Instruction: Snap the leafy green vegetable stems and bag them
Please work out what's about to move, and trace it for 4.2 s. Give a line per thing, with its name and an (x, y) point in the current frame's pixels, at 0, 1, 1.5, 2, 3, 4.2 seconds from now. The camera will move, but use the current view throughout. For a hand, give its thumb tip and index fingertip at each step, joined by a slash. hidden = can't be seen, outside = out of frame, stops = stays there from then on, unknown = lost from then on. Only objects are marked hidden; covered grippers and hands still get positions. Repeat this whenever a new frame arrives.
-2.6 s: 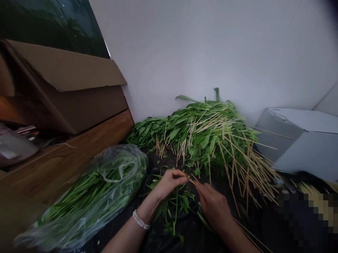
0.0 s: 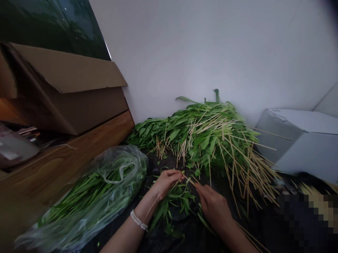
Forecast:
bunch of leafy green stems: (166, 200) (168, 201) (169, 199) (169, 199) (169, 199) (173, 204)
left hand: (183, 174)/(183, 174) (181, 173)/(182, 173) (179, 168)/(180, 167) (180, 170)/(179, 168) (182, 174)/(182, 173) (181, 177)/(181, 174)
right hand: (201, 191)/(194, 184) (202, 189)/(197, 189) (200, 189)/(195, 188) (200, 190)/(196, 188) (200, 190)/(194, 189) (199, 193)/(197, 198)

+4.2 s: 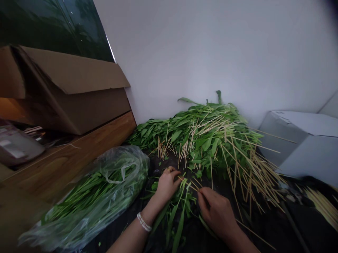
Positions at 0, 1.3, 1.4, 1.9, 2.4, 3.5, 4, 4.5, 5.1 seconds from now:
right hand: (201, 195)/(199, 200) (202, 192)/(198, 192) (202, 192)/(199, 193) (202, 192)/(199, 193) (201, 192)/(197, 192) (202, 191)/(199, 191) (200, 194)/(197, 196) stops

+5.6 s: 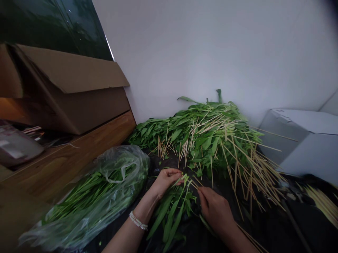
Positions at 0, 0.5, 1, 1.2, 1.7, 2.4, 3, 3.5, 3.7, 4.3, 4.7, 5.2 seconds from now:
thin bamboo skewers: (196, 186) (198, 190) (195, 195) (195, 194) (196, 185) (196, 185) (196, 186) (196, 186) (196, 187) (194, 188) (194, 190) (195, 187)
left hand: (183, 174)/(182, 174) (176, 171)/(177, 170) (179, 184)/(179, 183) (178, 179)/(178, 178) (181, 172)/(180, 172) (182, 173)/(181, 172) (182, 174)/(180, 174) (182, 175)/(180, 174) (182, 176)/(180, 176) (185, 181)/(185, 180) (185, 183)/(185, 185) (183, 179)/(184, 175)
right hand: (201, 192)/(198, 195) (201, 195)/(203, 202) (199, 199)/(200, 205) (199, 196)/(200, 203) (202, 191)/(197, 192) (202, 191)/(196, 191) (201, 192)/(196, 193) (201, 193)/(196, 195) (200, 194)/(197, 197) (199, 194)/(195, 195) (199, 196)/(194, 198) (199, 193)/(194, 195)

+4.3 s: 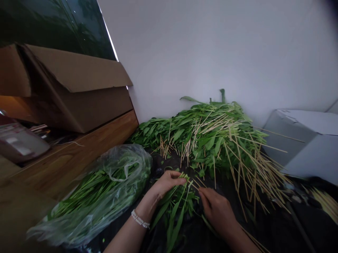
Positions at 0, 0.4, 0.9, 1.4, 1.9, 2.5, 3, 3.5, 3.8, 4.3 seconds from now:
thin bamboo skewers: (197, 188) (197, 190) (198, 187) (197, 188) (197, 197) (199, 185) stops
bunch of leafy green stems: (177, 202) (177, 203) (177, 202) (178, 202) (178, 210) (178, 198) stops
left hand: (187, 180)/(188, 180) (188, 182)/(188, 185) (186, 178)/(187, 175) (188, 179)/(186, 181) (187, 179)/(186, 175) (181, 169)/(182, 168) (185, 171)/(184, 170) stops
right hand: (202, 194)/(198, 195) (201, 196)/(196, 197) (202, 193)/(197, 194) (202, 194)/(197, 196) (199, 201)/(200, 209) (205, 191)/(198, 189) stops

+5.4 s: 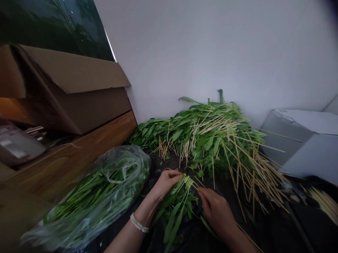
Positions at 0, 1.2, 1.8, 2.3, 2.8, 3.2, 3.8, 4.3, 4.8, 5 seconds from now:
left hand: (186, 176)/(184, 178) (177, 167)/(177, 166) (183, 173)/(182, 171) (183, 173)/(182, 172) (184, 173)/(183, 173) (184, 173)/(183, 173) (184, 173)/(184, 170) (186, 181)/(186, 182) (187, 184)/(187, 186) (188, 184)/(188, 186)
right hand: (202, 194)/(195, 191) (200, 195)/(195, 197) (201, 193)/(197, 194) (202, 193)/(198, 197) (202, 194)/(197, 197) (202, 193)/(198, 198) (202, 193)/(197, 196) (201, 195)/(196, 198) (201, 197)/(196, 201) (201, 196)/(196, 201)

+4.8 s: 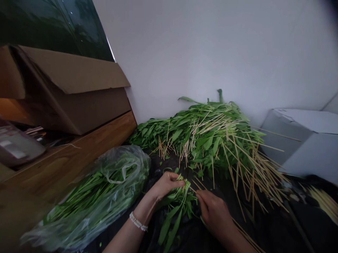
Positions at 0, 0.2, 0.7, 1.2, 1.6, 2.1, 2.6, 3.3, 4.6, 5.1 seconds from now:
bunch of leafy green stems: (176, 202) (177, 203) (175, 201) (176, 200) (175, 200) (176, 198) (177, 197) (177, 196) (176, 197) (176, 199)
small green stem piece: hidden hidden hidden (192, 165) (182, 160) (177, 169) (178, 169) (180, 171) (181, 174) (182, 177)
left hand: (186, 183)/(186, 185) (188, 184)/(187, 186) (181, 163)/(183, 163) (190, 170)/(194, 170) (181, 161)/(185, 161) (180, 170)/(176, 170) (179, 172)/(182, 167) (180, 172)/(181, 172) (182, 176)/(182, 175) (182, 178)/(181, 179)

